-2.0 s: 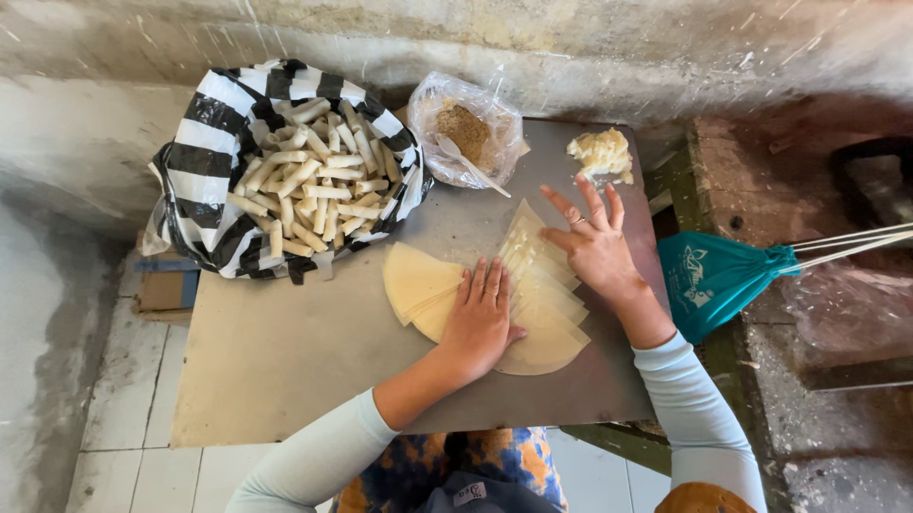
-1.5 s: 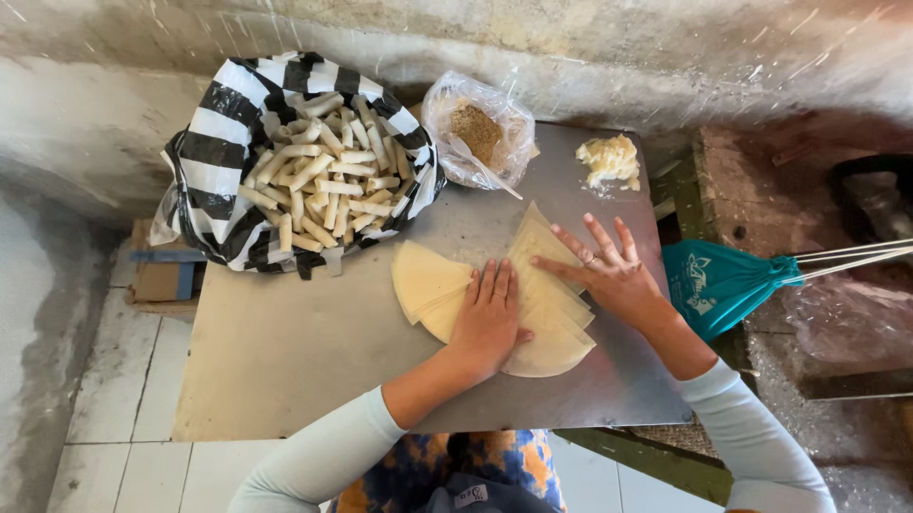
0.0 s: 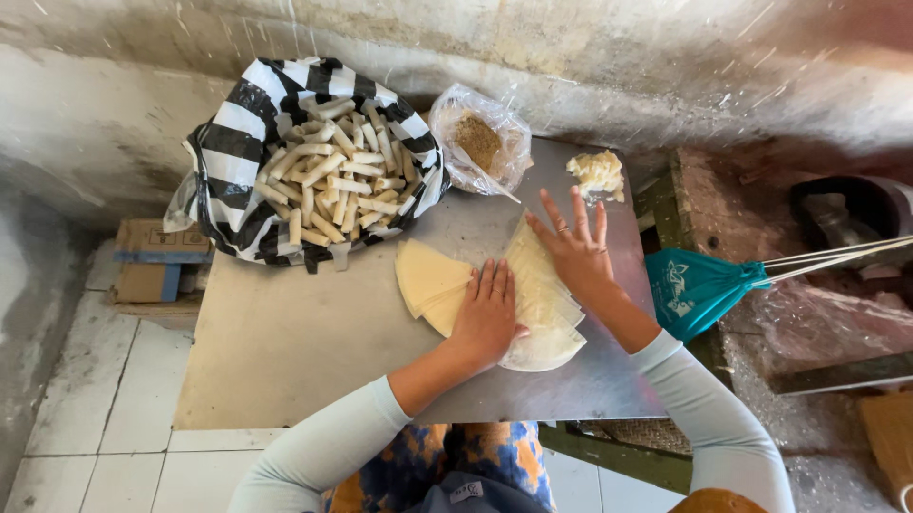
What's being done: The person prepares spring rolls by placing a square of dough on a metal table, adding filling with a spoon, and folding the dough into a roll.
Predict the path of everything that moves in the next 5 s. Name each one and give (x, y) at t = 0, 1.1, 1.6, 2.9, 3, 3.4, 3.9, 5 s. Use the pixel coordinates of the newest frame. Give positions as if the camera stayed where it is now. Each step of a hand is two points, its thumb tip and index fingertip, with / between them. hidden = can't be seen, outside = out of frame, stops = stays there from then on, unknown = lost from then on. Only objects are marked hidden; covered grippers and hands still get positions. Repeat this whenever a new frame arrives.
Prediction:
right hand: (567, 244)/(530, 218) (574, 233)/(535, 206) (567, 242)/(543, 220) (576, 247)/(528, 222) (584, 239)/(541, 209) (578, 236)/(527, 213) (580, 276)/(529, 253) (584, 307)/(538, 275)

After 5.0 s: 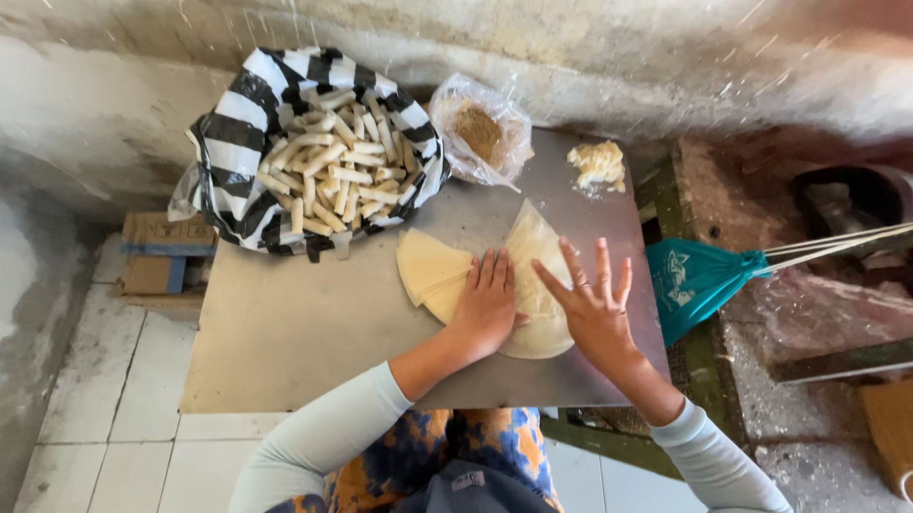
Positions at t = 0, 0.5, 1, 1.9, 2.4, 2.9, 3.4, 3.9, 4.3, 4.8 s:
right hand: (584, 295)/(537, 263) (587, 317)/(538, 287) (581, 328)/(530, 304) (564, 325)/(533, 287) (571, 310)/(528, 273) (590, 291)/(547, 251) (587, 287)/(573, 268) (611, 307)/(574, 267) (586, 300)/(550, 259) (596, 301)/(580, 259)

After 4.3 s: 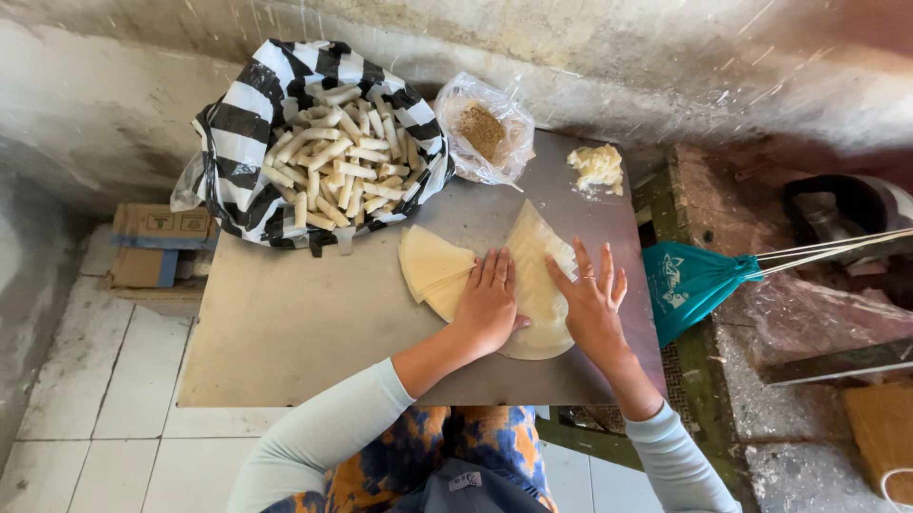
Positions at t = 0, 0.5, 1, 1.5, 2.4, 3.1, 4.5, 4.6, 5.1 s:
left hand: (528, 321)/(507, 260) (530, 321)/(507, 261) (529, 322)/(508, 260) (529, 320)/(506, 259) (527, 321)/(505, 259) (527, 320)/(507, 260) (525, 311)/(501, 257) (523, 296)/(504, 252) (416, 261)/(448, 238)
right hand: (584, 301)/(549, 261) (594, 303)/(579, 261) (609, 293)/(564, 290) (558, 337)/(573, 291) (575, 287)/(566, 325) (576, 312)/(568, 318) (523, 361)/(529, 335) stops

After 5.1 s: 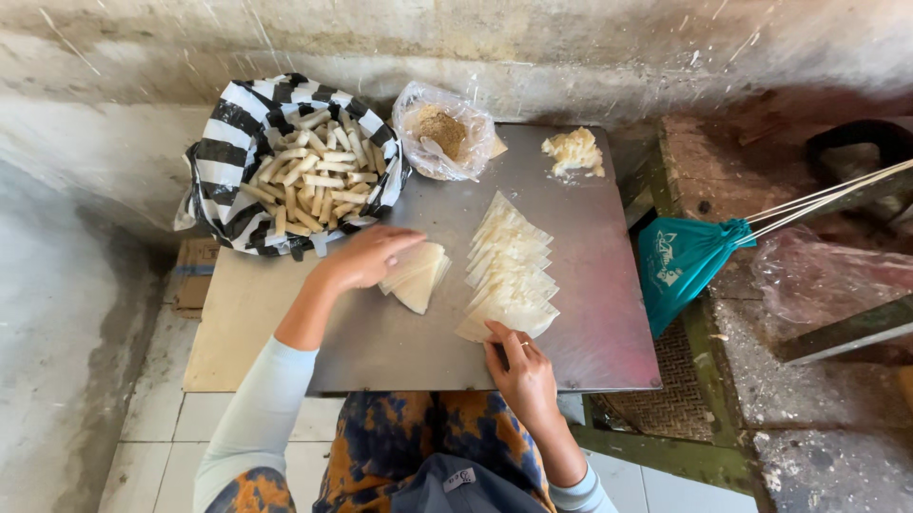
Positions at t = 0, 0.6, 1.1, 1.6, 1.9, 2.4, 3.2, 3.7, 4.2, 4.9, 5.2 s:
stack of yellow wedge-shaped dough wrappers: (412, 272) (415, 270) (404, 274) (292, 278) (290, 288) stops
single thin dough wrapper: (506, 316) (506, 316) (506, 316) (511, 315) (512, 312) (519, 296) (449, 253) (454, 273) stops
white plastic spoon: (444, 158) (444, 158) (444, 158) (444, 158) (444, 158) (444, 158) (444, 158) (444, 158) (452, 159) (449, 140) (469, 143)
left hand: (396, 259)/(425, 235) (403, 262)/(412, 236) (385, 272)/(388, 250) (276, 287)/(268, 260) (283, 272)/(276, 246) (411, 231)/(408, 228) (429, 258)/(407, 250) (421, 267)/(414, 255) (418, 272)/(418, 264) stops
right hand: (489, 345)/(492, 320) (487, 345)/(491, 324) (487, 344)/(489, 326) (488, 333)/(490, 326) (532, 326)/(541, 315) (534, 263)/(546, 244) (468, 285)/(441, 251) (489, 244)/(489, 218) (481, 169)/(484, 158) (488, 135)/(479, 137) (521, 146)/(508, 144)

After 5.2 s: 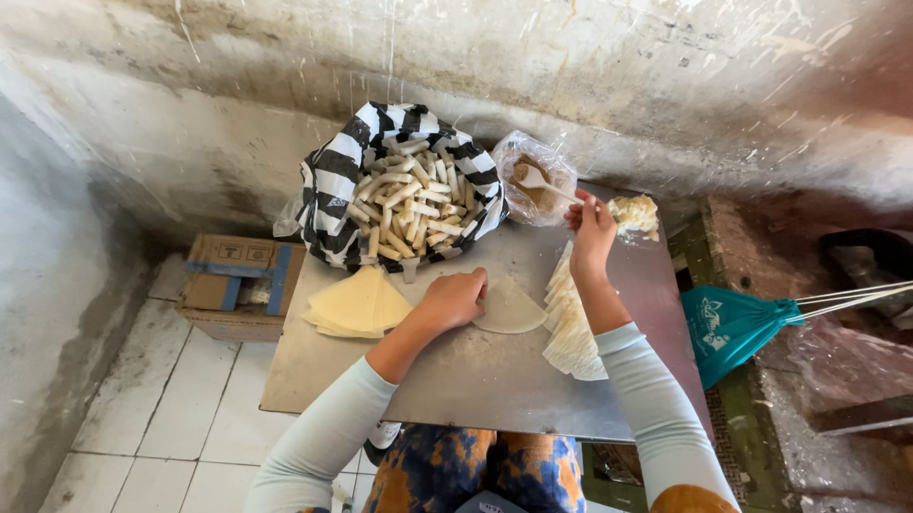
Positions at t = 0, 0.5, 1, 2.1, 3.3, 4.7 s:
white plastic spoon: (551, 188) (550, 205) (549, 265) (553, 312) (541, 200) (541, 200)
right hand: (592, 197)/(577, 193) (595, 217)/(581, 213) (614, 279)/(595, 274) (608, 323)/(594, 318) (568, 254)/(586, 232) (519, 324)/(504, 306)

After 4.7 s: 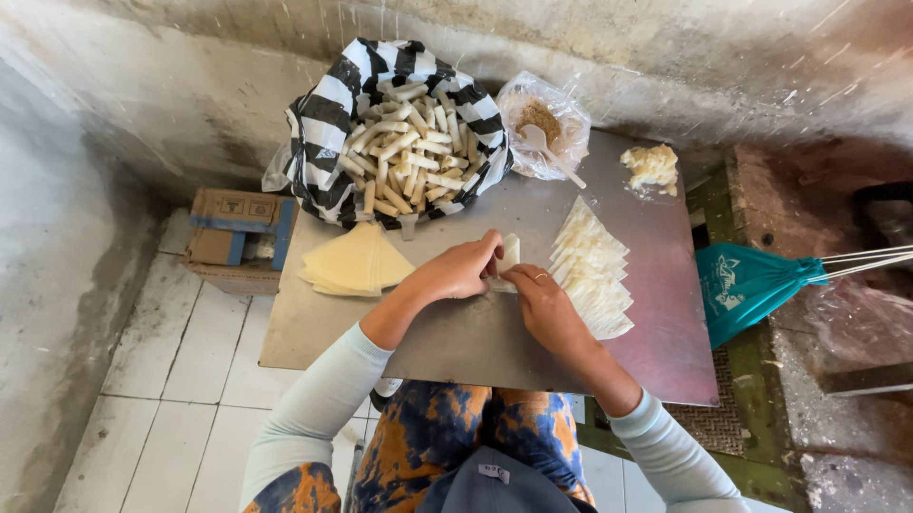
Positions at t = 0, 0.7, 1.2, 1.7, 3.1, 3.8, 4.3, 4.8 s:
single thin dough wrapper: (506, 265) (505, 259) (503, 260) (503, 260) (495, 282) (501, 250) (462, 143) hidden
left hand: (486, 285)/(495, 254) (486, 272)/(492, 244) (498, 266)/(490, 248) (492, 267)/(492, 261) (492, 285)/(483, 271) (483, 228)/(480, 202) (552, 349)/(557, 321) (538, 312)/(526, 290)
right hand: (520, 292)/(504, 272) (509, 284)/(510, 283) (509, 263)/(515, 246) (512, 268)/(512, 261) (508, 285)/(511, 278) (520, 275)/(508, 230) (499, 161)/(498, 130) (587, 183)/(614, 159)

